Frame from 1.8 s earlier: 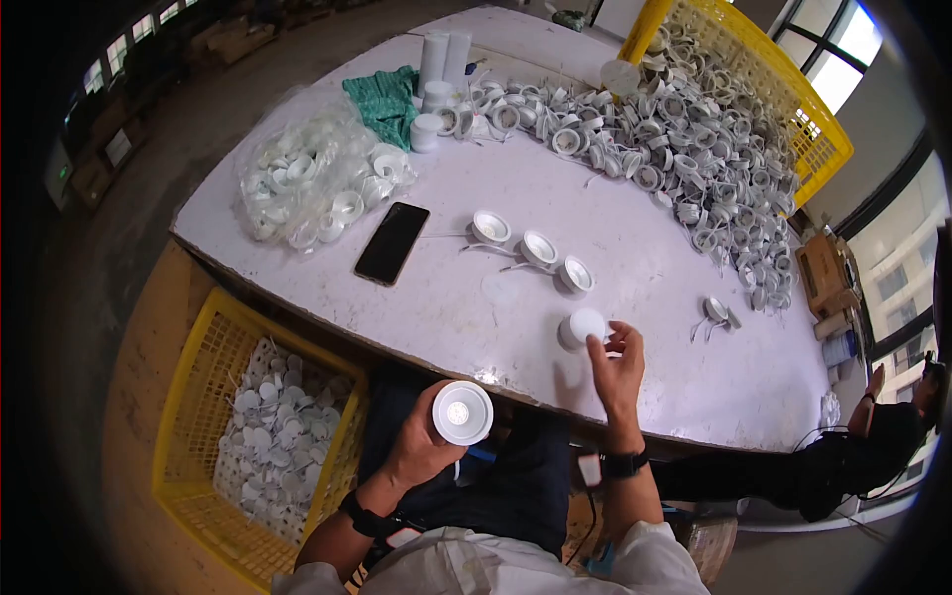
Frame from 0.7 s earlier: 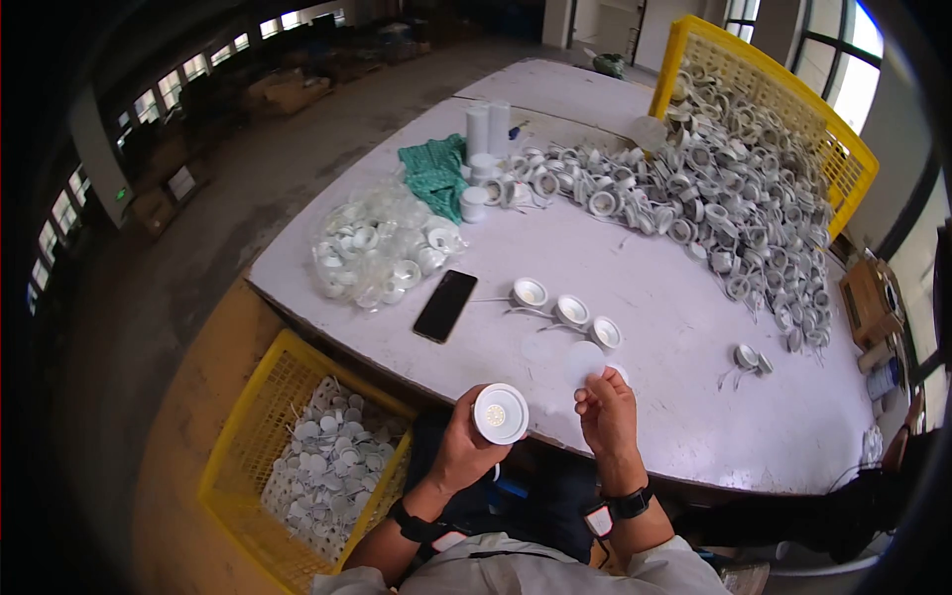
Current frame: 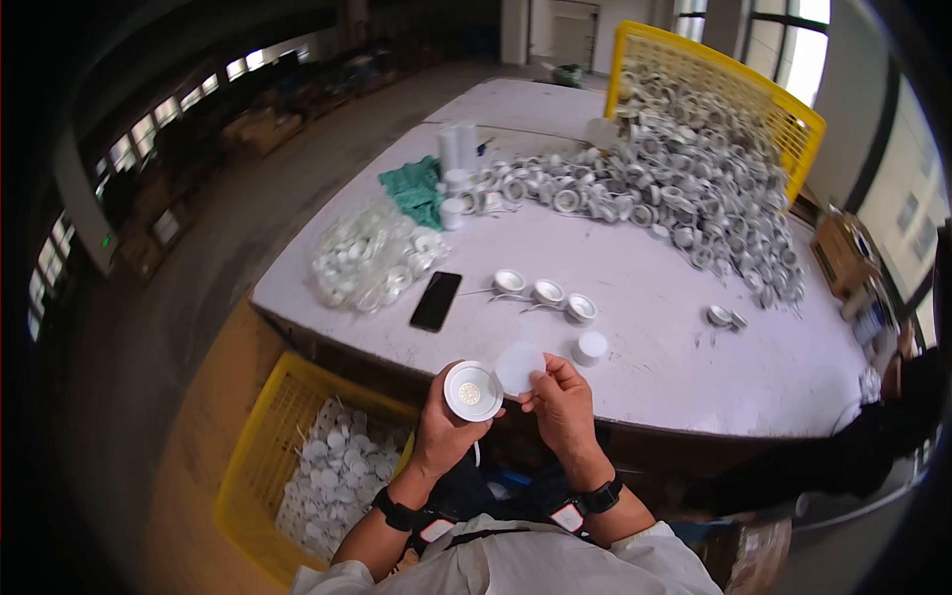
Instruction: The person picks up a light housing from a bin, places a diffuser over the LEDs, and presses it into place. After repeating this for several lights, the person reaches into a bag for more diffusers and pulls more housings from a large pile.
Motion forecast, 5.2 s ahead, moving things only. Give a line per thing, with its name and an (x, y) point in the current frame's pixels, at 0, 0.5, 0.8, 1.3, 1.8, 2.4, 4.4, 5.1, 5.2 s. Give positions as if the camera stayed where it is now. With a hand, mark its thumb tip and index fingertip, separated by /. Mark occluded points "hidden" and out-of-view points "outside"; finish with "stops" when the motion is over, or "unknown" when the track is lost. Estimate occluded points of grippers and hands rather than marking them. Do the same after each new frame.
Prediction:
white LED light housing: (473, 391) (529, 386) (548, 385) (559, 381) (548, 385) (543, 385) hidden hidden hidden
round white diffuser disc: (519, 367) (591, 388) (599, 394) (562, 384) (548, 384) (543, 384) hidden hidden hidden
white LED light housing: (718, 315) (718, 315) (718, 315) (718, 315) (718, 315) (718, 315) hidden (635, 400) (614, 406)
left hand: (491, 420)/(468, 364) (538, 417)/(531, 363) (559, 417)/(550, 362) (570, 401)/(556, 357) (551, 391)/(547, 362) (541, 394)/(542, 368) (295, 448)/(285, 439) (599, 435)/(590, 418) (609, 436)/(597, 420)
right hand: (537, 370)/(533, 358) (597, 404)/(602, 394) (605, 410)/(611, 402) (577, 385)/(571, 378) (563, 384)/(564, 381) (556, 382)/(567, 388) (696, 343)/(697, 353) (619, 456)/(613, 453) (608, 469)/(602, 466)

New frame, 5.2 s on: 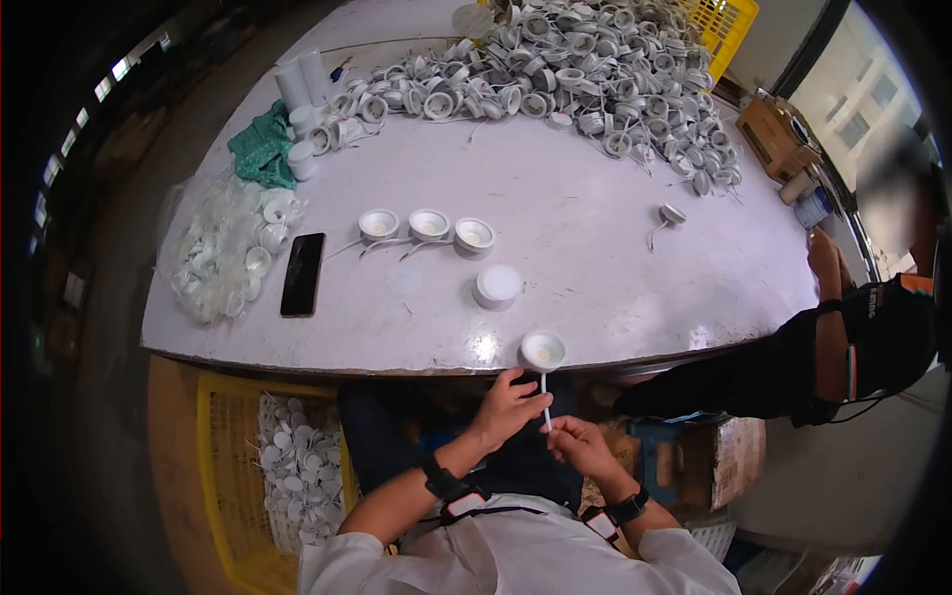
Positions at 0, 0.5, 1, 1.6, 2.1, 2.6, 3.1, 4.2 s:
white LED light housing: (543, 351) (459, 372) (418, 380) (435, 393) (467, 398) (469, 396) (461, 403) (446, 413)
round white diffuser disc: hidden (499, 281) (497, 283) (525, 297) (519, 341) (473, 387) (462, 399) (450, 409)
left hand: (544, 397)/(526, 373) (490, 388)/(468, 363) (453, 397)/(432, 373) (465, 410)/(442, 378) (484, 421)/(456, 376) (486, 423)/(457, 365) (469, 405)/(454, 369) (448, 395)/(451, 376)
right hand: (553, 431)/(545, 429) (515, 443)/(510, 431) (517, 282)/(529, 293) (538, 294)/(542, 290) (531, 340)/(532, 326) (483, 381)/(485, 373) (473, 391)/(476, 382) (463, 394)/(474, 390)

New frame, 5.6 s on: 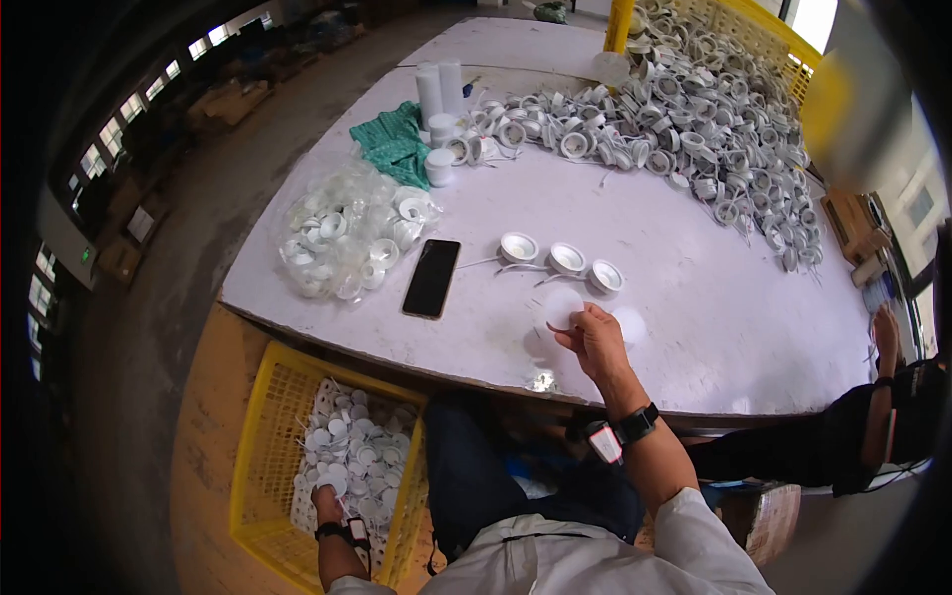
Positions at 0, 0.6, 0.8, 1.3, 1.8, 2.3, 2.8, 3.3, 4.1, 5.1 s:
round translucent diffuser disc: (562, 309) (578, 355) (552, 395) (575, 425) (618, 372) (627, 321) hidden hidden hidden hidden
white light with diffuser fitted: hidden hidden hidden hidden hidden hidden hidden (720, 349) (653, 403) (429, 451)
left hand: (330, 487)/(328, 478) (368, 448)/(362, 437) (483, 424)/(481, 404) (561, 423)/(563, 415) (588, 385)/(588, 380) (612, 349)/(595, 326) (626, 347)/(601, 312) (602, 360)/(584, 321) (637, 436)/(627, 413) (414, 437)/(419, 426)
right hand: (574, 316)/(567, 307) (585, 360)/(576, 347) (565, 398)/(553, 387) (587, 413)/(578, 416) (637, 363)/(628, 370) (641, 322)/(639, 325) (634, 342)/(636, 326) (666, 415)/(671, 399) (655, 431)/(656, 430) (593, 456)/(591, 442)

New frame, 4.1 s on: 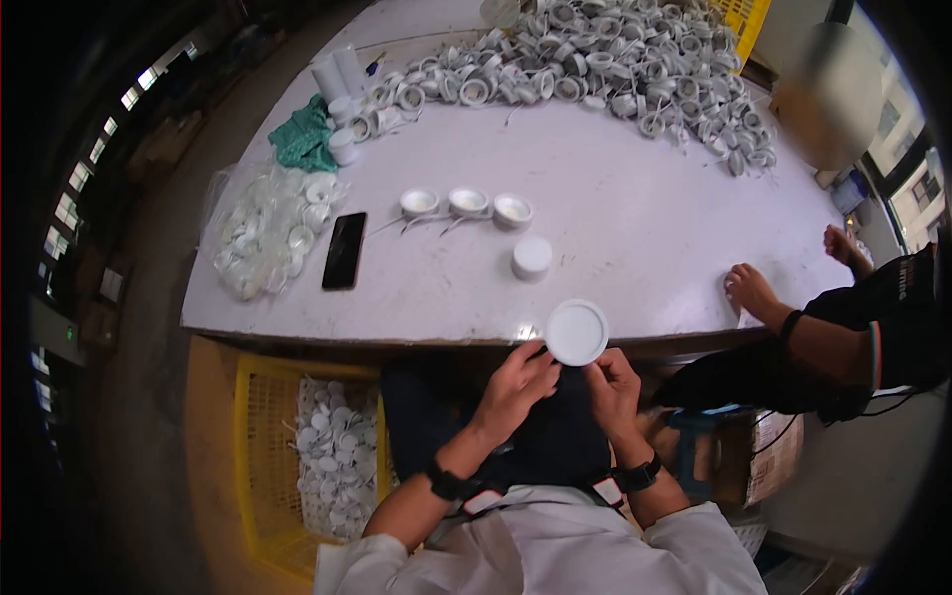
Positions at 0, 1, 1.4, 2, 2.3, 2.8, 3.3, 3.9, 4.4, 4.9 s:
white light with diffuser fitted: (576, 332) (344, 414) hidden hidden hidden hidden hidden hidden hidden hidden
left hand: (550, 370)/(545, 346) (340, 405)/(346, 394) (315, 498)/(309, 499) (395, 317)/(393, 294) (331, 197)/(334, 185) (296, 114)/(299, 109) (335, 121)/(324, 125) (345, 145)/(338, 152) (357, 143)/(350, 126) (345, 154)/(348, 135)
right hand: (587, 362)/(587, 361) (514, 398)/(509, 384) (535, 362)/(531, 350) (607, 297)/(607, 283) (615, 277)/(617, 266) (534, 166)/(534, 162) (501, 181)/(504, 179) (538, 209)/(538, 210) (530, 216)/(528, 210) (531, 220)/(530, 218)

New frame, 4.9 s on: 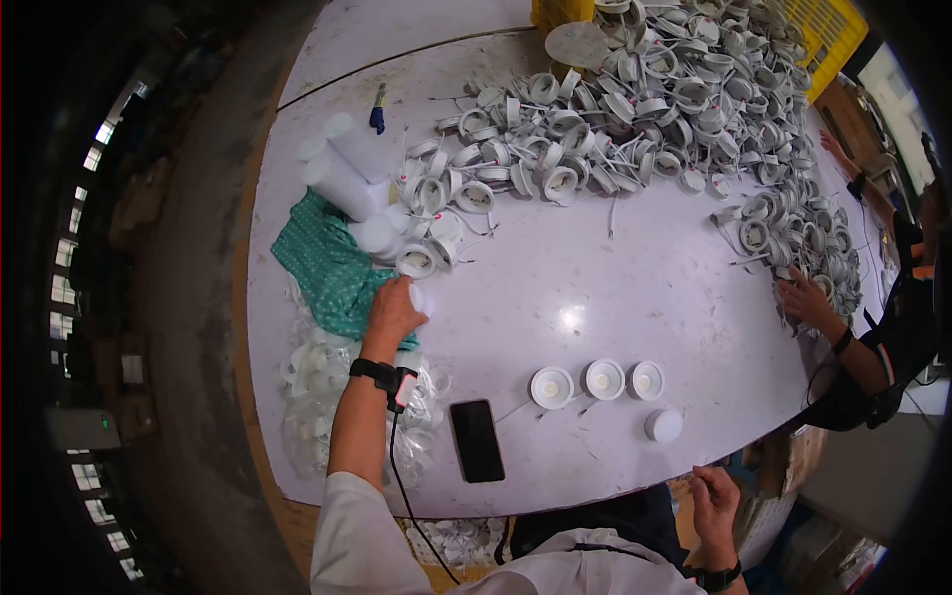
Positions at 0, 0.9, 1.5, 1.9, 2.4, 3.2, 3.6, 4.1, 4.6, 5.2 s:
left hand: (421, 317)/(409, 281) (414, 318)/(412, 288) (416, 331)/(402, 286) (412, 329)/(413, 279) (411, 323)/(404, 271) (561, 446)/(543, 421) (586, 457)/(550, 445) (593, 454)/(564, 446) (663, 436)/(638, 424) (663, 448)/(644, 431)
right hand: (697, 480)/(695, 473) (691, 486)/(692, 475) (688, 491)/(686, 484) (688, 487)/(687, 482) (690, 477)/(692, 469) (707, 440)/(707, 431) (732, 462)/(735, 457) (681, 464)/(712, 433) (660, 456)/(678, 418) (665, 458)/(666, 431)

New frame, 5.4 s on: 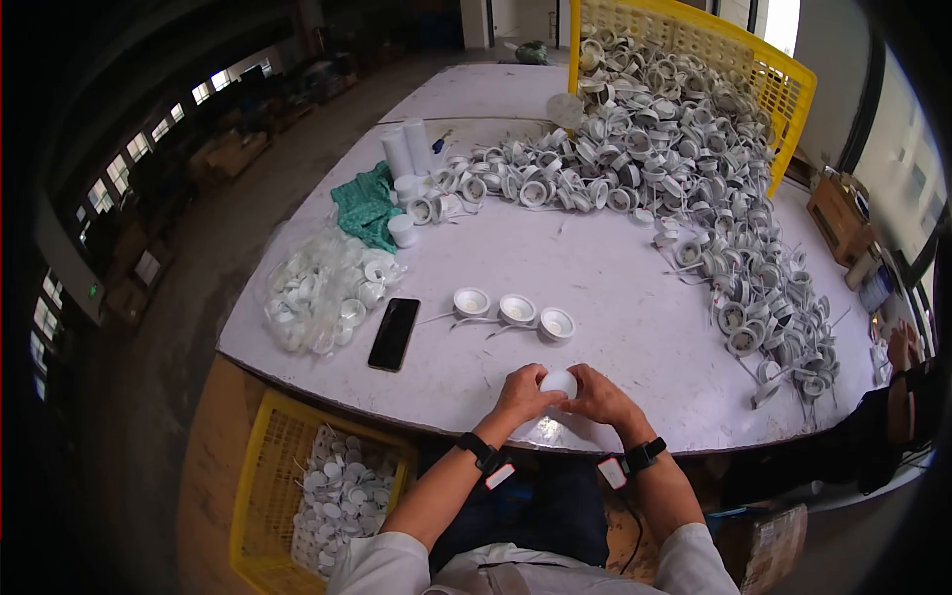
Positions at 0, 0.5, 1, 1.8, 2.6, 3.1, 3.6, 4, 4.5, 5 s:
short stack of white diffusers: (558, 387) (547, 394) (475, 370) (452, 255) (431, 250) stops
round translucent diffuser disc: hidden hidden (534, 371) (536, 361) (549, 328) (424, 240) (433, 239) hidden hidden hidden
white LED light housing: (472, 303) (472, 303) (472, 303) (472, 303) (472, 303) (472, 303) (472, 303) (483, 305) (561, 296) (665, 286)
white LED light housing: (516, 309) (516, 309) (516, 309) (516, 309) (516, 309) (516, 309) (516, 309) (516, 309) (587, 309) (683, 303)
left hand: (561, 394)/(544, 381) (547, 405)/(525, 374) (487, 374)/(476, 362) (457, 253)/(446, 258) (518, 323)/(519, 322) (414, 239)/(416, 244) (456, 285)/(443, 261) (491, 334)/(486, 286) (565, 321)/(568, 280) (666, 307)/(674, 274)
right hand: (560, 407)/(569, 375) (546, 415)/(553, 381) (573, 405)/(577, 388) (546, 381)/(542, 363) (558, 339)/(559, 330) (576, 374)/(578, 363) (567, 353)/(585, 311) (533, 334)/(529, 301) (595, 327)/(595, 311) (684, 320)/(691, 306)

